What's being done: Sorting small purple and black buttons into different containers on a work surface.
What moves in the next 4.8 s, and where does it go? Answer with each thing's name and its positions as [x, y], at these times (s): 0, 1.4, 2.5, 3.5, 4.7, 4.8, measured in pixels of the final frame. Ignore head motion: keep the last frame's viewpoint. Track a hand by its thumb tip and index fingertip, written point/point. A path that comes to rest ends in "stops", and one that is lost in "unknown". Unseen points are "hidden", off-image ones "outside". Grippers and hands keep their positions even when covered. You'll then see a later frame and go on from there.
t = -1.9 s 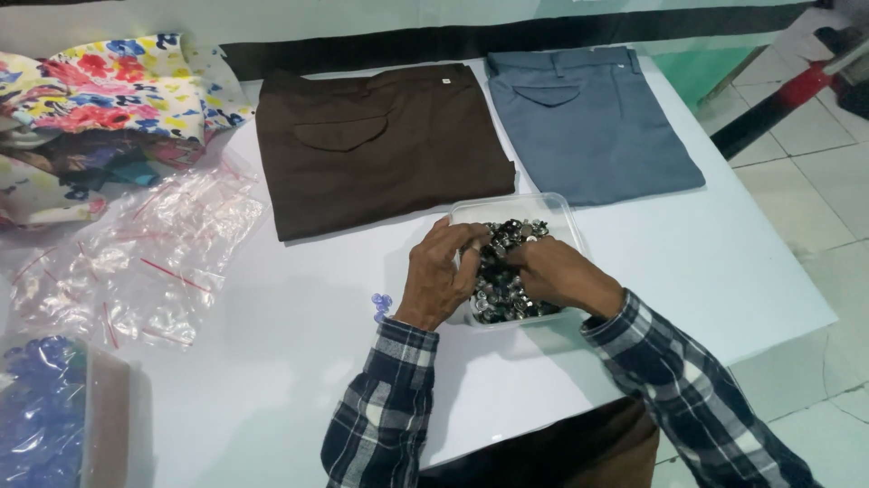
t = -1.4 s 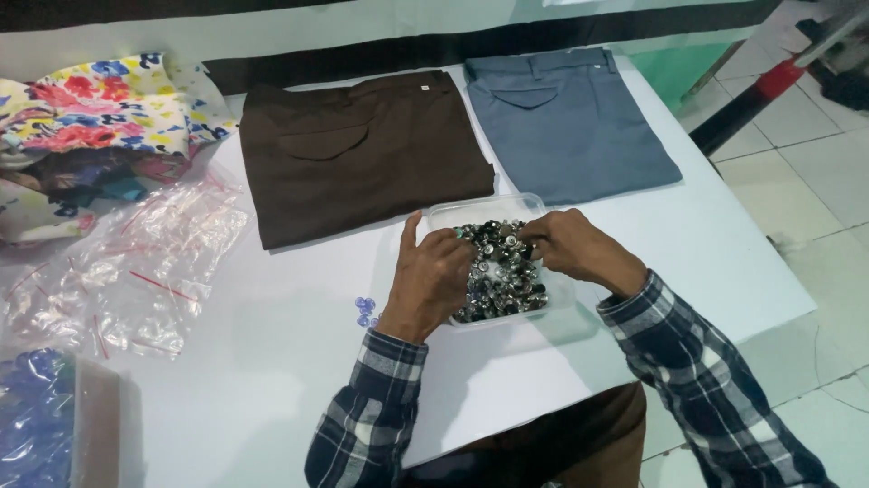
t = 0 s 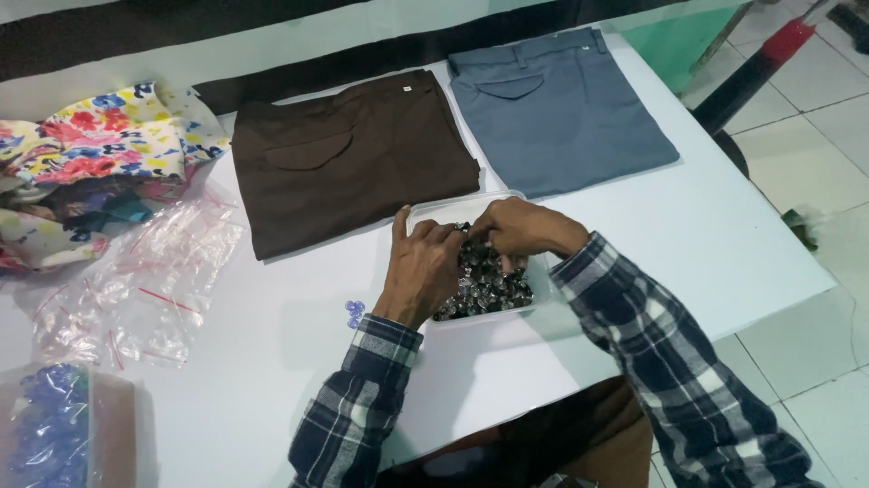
left hand: [450, 252]/[462, 243] [434, 255]/[455, 241] [456, 244]/[461, 235] [341, 336]/[341, 324] [355, 338]/[340, 314] [355, 340]/[339, 314]
right hand: [494, 241]/[475, 247] [487, 250]/[474, 257] [464, 239]/[455, 237] [358, 336]/[362, 314] [358, 333]/[356, 308] [361, 334]/[357, 307]

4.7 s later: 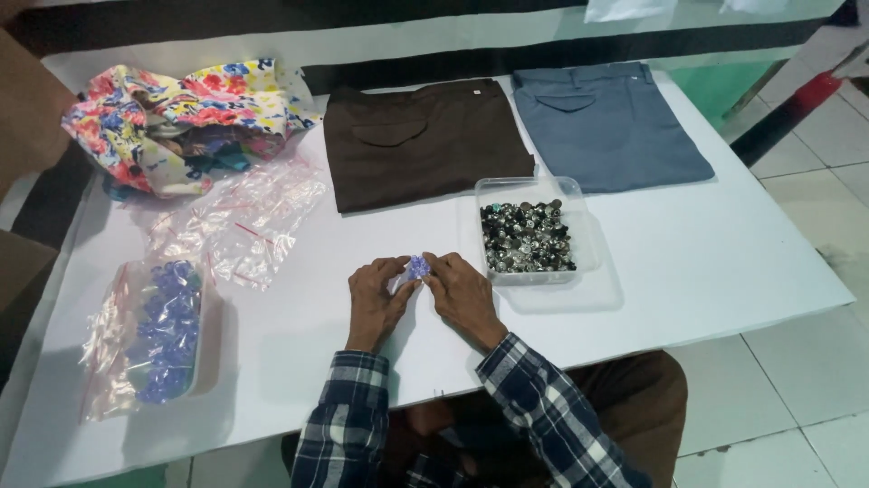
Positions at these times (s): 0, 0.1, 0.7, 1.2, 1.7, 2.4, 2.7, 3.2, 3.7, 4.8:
left hand: [420, 281]/[408, 261] [421, 282]/[409, 260] [468, 266]/[471, 257] [509, 268]/[517, 264] [499, 224]/[521, 215] [495, 245]/[501, 243] [505, 234]/[513, 232] [515, 218]/[521, 224] [508, 246]/[508, 252] [501, 235]/[509, 234]
right hand: [425, 275]/[424, 257] [427, 276]/[425, 256] [543, 243]/[521, 237] [568, 233]/[536, 243] [530, 266]/[514, 273] [540, 249]/[541, 244] [545, 233]/[537, 235] [558, 231]/[554, 231] [550, 267]/[535, 274] [514, 254]/[508, 259]

